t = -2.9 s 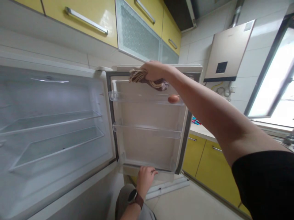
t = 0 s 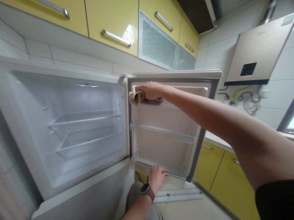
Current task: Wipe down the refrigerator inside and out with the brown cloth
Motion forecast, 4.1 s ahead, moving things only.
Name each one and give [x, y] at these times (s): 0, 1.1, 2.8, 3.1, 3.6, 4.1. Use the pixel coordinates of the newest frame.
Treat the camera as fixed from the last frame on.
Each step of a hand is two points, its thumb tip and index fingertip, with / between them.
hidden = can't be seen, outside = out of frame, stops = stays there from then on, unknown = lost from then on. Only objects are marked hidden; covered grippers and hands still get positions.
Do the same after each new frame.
brown and beige cloth: [144, 98] [159, 106] [164, 129] [169, 131] [149, 130] [178, 133]
right hand: [145, 95]/[139, 93] [159, 121]/[155, 120] [166, 131]/[161, 132] [169, 132]/[165, 133] [154, 132]/[147, 131] [186, 130]/[174, 133]

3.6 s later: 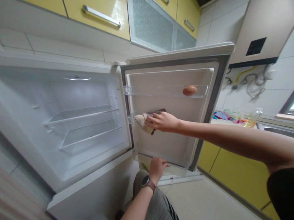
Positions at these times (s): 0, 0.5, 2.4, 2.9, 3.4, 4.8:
brown and beige cloth: [149, 121] [179, 123] [179, 155] [174, 176] [149, 164] hidden
right hand: [154, 124]/[147, 123] [188, 118]/[175, 122] [187, 154]/[174, 144] unknown

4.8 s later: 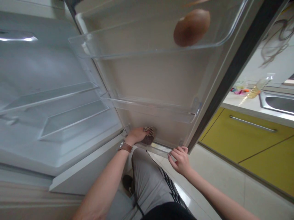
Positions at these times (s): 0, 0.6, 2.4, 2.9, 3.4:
brown and beige cloth: hidden [144, 141] [136, 138] stops
right hand: [169, 154]/[171, 158] [168, 156]/[171, 160] [167, 159]/[168, 162] stops

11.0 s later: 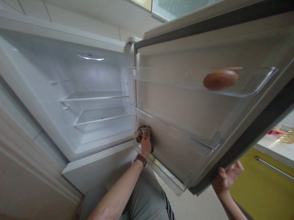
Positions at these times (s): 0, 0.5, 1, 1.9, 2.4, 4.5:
brown and beige cloth: [144, 137] [143, 136] [143, 137] [166, 148] [181, 146] [153, 165]
white refrigerator door: [182, 110] [179, 110] [177, 110] [176, 108] [172, 105] hidden
left hand: [148, 133]/[150, 131] [148, 133]/[150, 131] [148, 134]/[150, 131] [172, 145]/[174, 144] [190, 159]/[193, 156] [139, 144]/[147, 144]

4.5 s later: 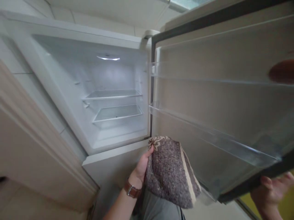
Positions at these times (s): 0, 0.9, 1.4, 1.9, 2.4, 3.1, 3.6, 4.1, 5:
brown and beige cloth: [171, 171] [132, 188] [129, 164] [127, 133] [129, 134] [136, 126] [133, 118] [133, 125] [127, 133]
left hand: [156, 145]/[163, 146] [123, 169]/[129, 172] [113, 154]/[115, 151] [105, 150]/[108, 143] [108, 157]/[109, 143] [105, 154]/[109, 144] stops

